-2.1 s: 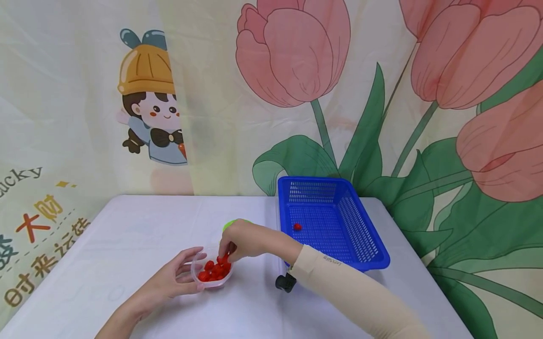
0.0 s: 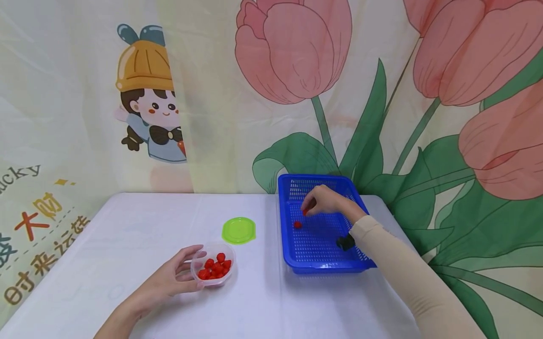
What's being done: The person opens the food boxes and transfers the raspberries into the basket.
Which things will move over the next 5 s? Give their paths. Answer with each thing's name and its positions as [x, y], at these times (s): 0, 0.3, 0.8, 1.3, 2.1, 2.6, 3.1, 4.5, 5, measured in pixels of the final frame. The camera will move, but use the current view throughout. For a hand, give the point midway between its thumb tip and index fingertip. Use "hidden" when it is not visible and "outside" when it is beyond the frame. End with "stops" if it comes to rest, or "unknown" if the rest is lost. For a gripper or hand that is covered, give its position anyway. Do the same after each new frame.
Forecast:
small red raspberry: [305, 212] [305, 216] [307, 223] stops
right hand: [290, 212] [291, 216] [292, 222] [292, 225] [276, 213] [249, 224] [226, 238] [199, 263] [194, 268]

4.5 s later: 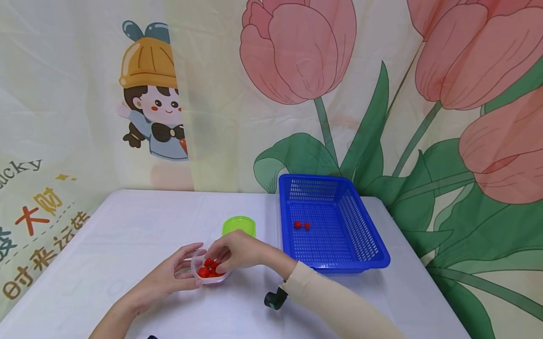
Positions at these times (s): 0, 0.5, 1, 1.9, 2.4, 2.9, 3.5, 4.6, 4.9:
red raspberry: [204, 272] [204, 272] [204, 273] [205, 273] [207, 272] [213, 267] [232, 246] [300, 203] [307, 205]
right hand: [199, 261] [195, 266] [194, 270] [195, 271] [197, 270] [203, 265] [220, 244] [286, 203] [293, 206]

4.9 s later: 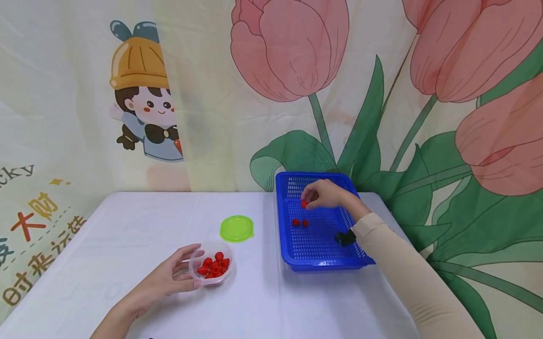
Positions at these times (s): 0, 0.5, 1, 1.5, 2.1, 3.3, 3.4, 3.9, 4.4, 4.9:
red raspberry: [304, 203] [310, 210] [311, 217] [312, 221] stops
right hand: [290, 204] [297, 211] [297, 217] [298, 220] [297, 221] [293, 211] [289, 210] [265, 215] [239, 228] [218, 242]

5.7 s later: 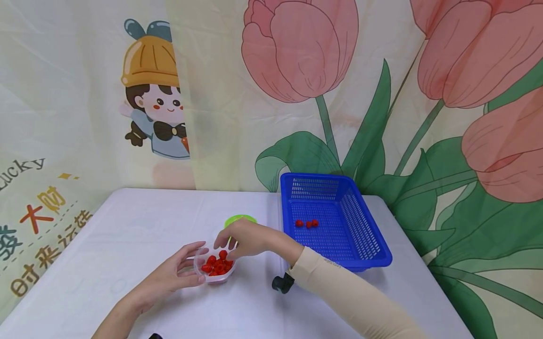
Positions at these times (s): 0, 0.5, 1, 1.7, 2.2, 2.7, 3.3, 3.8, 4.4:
red raspberry: hidden hidden hidden [221, 264] [221, 265] [220, 263] [233, 241] [266, 213] [304, 202]
right hand: [209, 251] [206, 255] [207, 259] [207, 263] [207, 265] [207, 261] [220, 242] [252, 215] [289, 204]

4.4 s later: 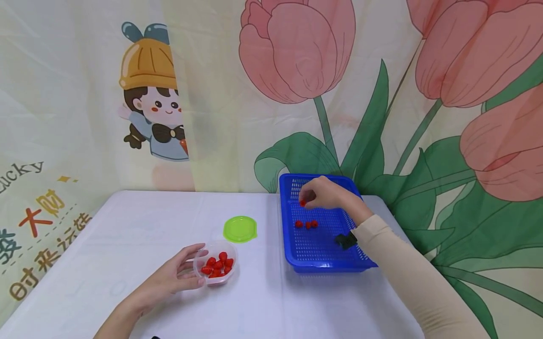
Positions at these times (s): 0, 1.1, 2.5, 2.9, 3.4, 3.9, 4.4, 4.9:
red raspberry: [303, 202] [322, 213] [322, 224] stops
right hand: [288, 205] [308, 214] [309, 223] [303, 214] [269, 215] [231, 237] [212, 250] [205, 255]

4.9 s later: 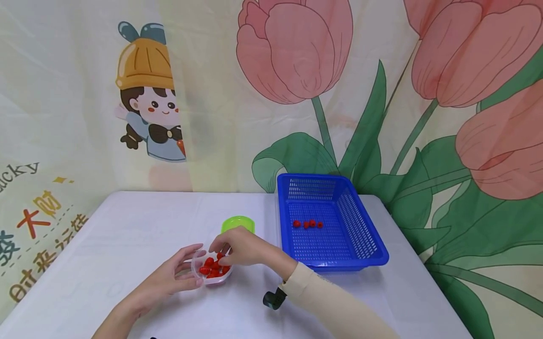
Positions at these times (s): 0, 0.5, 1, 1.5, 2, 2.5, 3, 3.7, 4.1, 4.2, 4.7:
red raspberry: [204, 270] [204, 270] [204, 270] [204, 270] [204, 271] [207, 269] [211, 264] [234, 246] [264, 217] [272, 212] [303, 204]
right hand: [203, 255] [198, 260] [195, 265] [193, 266] [193, 267] [196, 266] [202, 261] [221, 245] [251, 220] [258, 215] [288, 205]

